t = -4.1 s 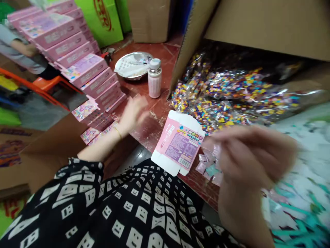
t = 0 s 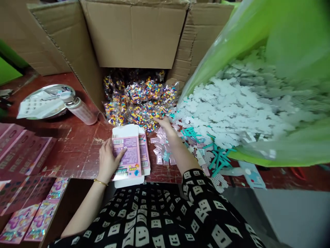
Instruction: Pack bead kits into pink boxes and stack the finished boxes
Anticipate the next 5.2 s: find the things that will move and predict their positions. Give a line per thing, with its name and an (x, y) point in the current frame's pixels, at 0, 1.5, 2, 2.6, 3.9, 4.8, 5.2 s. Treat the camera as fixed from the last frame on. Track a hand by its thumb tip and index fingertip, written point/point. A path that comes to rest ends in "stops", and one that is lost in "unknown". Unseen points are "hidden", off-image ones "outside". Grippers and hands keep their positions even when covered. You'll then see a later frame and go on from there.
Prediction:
clear bag of colorful beads: (157, 121) (156, 152) (162, 171) (156, 168) (150, 171) hidden hidden
white plastic pegboard: hidden (172, 159) (180, 159) (171, 154) (160, 175) (158, 180) (159, 183)
printed pattern card: hidden hidden hidden (193, 159) (160, 155) (157, 157) (157, 159)
left hand: (125, 149)/(113, 140) (156, 160)/(155, 155) (164, 178)/(162, 175) (159, 172)/(157, 172) (154, 159)/(153, 156) (161, 165)/(156, 159) (162, 169)/(158, 162)
right hand: (153, 114)/(157, 115) (182, 145)/(180, 141) (189, 145)/(188, 145) (199, 154)/(205, 156) (171, 150)/(177, 137) (217, 143)/(224, 142) (171, 153)/(172, 147)

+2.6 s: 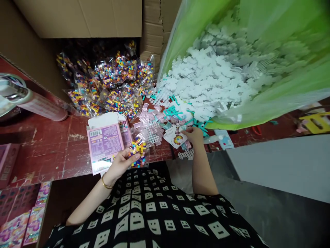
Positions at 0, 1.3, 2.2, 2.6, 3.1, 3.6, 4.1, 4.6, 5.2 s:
pink bead kit box: (106, 145) (106, 145) (106, 145) (106, 145) (106, 145) (109, 149) (107, 163) (129, 171) (128, 180)
clear bag of colorful beads: (138, 152) (131, 156) hidden hidden hidden hidden hidden hidden hidden
white plastic pegboard: (151, 135) (142, 157) (141, 162) (142, 164) (118, 163) hidden hidden hidden hidden
printed pattern card: (176, 136) (139, 138) (138, 141) (138, 143) (118, 137) (106, 121) hidden hidden hidden
teal plastic tool: hidden hidden hidden (147, 141) (125, 132) (109, 119) (106, 141) hidden hidden
left hand: (140, 154)/(139, 155) (132, 143)/(134, 141) (142, 148)/(138, 143) (143, 151)/(140, 145) (123, 148)/(125, 139) (102, 143)/(90, 139) (97, 154)/(98, 156) (120, 158)/(119, 154) (120, 158)/(112, 153)
right hand: (180, 130)/(186, 131) (147, 131)/(154, 117) (195, 116)/(201, 115) (148, 134)/(150, 128) (118, 134)/(117, 118) (102, 116)/(105, 110) (110, 143)/(102, 140) (127, 159)/(135, 157) (139, 155)/(146, 145)

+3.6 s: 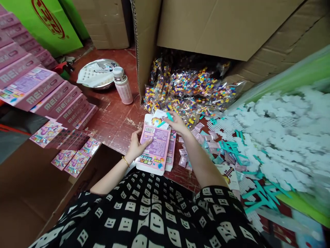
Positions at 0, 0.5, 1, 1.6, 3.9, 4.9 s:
pink bead kit box: (154, 147) (160, 162) (172, 182) (171, 191) (12, 78) hidden
pink bead kit box: (171, 148) (171, 148) (171, 148) (171, 148) (157, 145) (171, 179)
teal plastic tool: (165, 121) (168, 143) hidden hidden hidden hidden
left hand: (151, 139)/(142, 129) (157, 150)/(149, 149) (172, 165)/(165, 159) (172, 165)/(162, 155) (105, 119)/(97, 103) (177, 156)/(166, 156)
right hand: (162, 116)/(165, 111) (172, 148)/(164, 140) (175, 170)/(180, 172) (189, 175)/(202, 170) (159, 131)/(161, 128) (190, 162)/(189, 160)

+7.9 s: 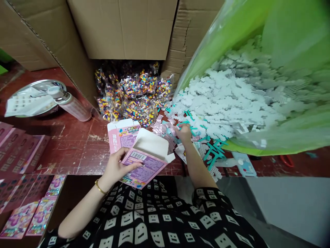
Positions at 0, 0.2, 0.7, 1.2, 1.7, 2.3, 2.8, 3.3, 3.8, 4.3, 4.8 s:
pink bead kit box: (144, 163) (142, 160) (140, 159) (122, 148) (124, 147) stops
clear bag of colorful beads: hidden hidden hidden hidden hidden (130, 88) (127, 93) (133, 107) (141, 125) (146, 143) (147, 155)
white plastic pegboard: hidden hidden hidden hidden hidden hidden hidden (192, 99) (191, 111) (161, 147) (146, 130)
printed pattern card: (188, 152) (188, 152) (188, 152) (188, 152) (195, 151) (200, 114) (193, 103) (187, 95) (189, 105) (159, 135) (142, 147)
small pink packet: (174, 129) (177, 128) (157, 132) hidden hidden hidden hidden hidden hidden hidden hidden
left hand: (141, 163)/(133, 155) (139, 158)/(133, 153) (138, 156)/(132, 152) (121, 142)/(107, 130) (169, 122)/(168, 120) (143, 97)/(136, 80) (132, 102)/(127, 94) unknown
right hand: (175, 125)/(179, 127) (176, 125)/(180, 127) (160, 130)/(161, 128) (181, 144)/(193, 141) (200, 145)/(203, 149) (200, 112)/(203, 115) unknown

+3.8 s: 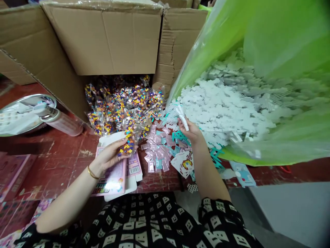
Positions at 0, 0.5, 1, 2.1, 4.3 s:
clear bag of colorful beads: (132, 140) (137, 160) (139, 173) hidden hidden
white plastic pegboard: (184, 121) (153, 164) (137, 145) (140, 179) hidden
printed pattern card: (181, 116) (150, 151) (133, 164) (140, 163) hidden
left hand: (129, 141)/(132, 139) (141, 162)/(139, 153) (134, 161)/(133, 157) (143, 167)/(141, 161) (114, 185)/(103, 174)
right hand: (181, 119)/(180, 117) (160, 150)/(164, 139) (198, 141)/(200, 140) (178, 139)/(174, 134) unknown

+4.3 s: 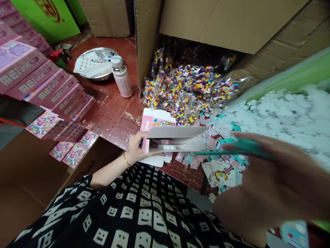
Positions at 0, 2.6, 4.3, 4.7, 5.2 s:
pink bead kit box: (173, 141) (176, 173) (164, 128) (1, 53) outside
left hand: (162, 154)/(152, 139) (174, 161)/(165, 138) (139, 148)/(143, 142) outside unknown

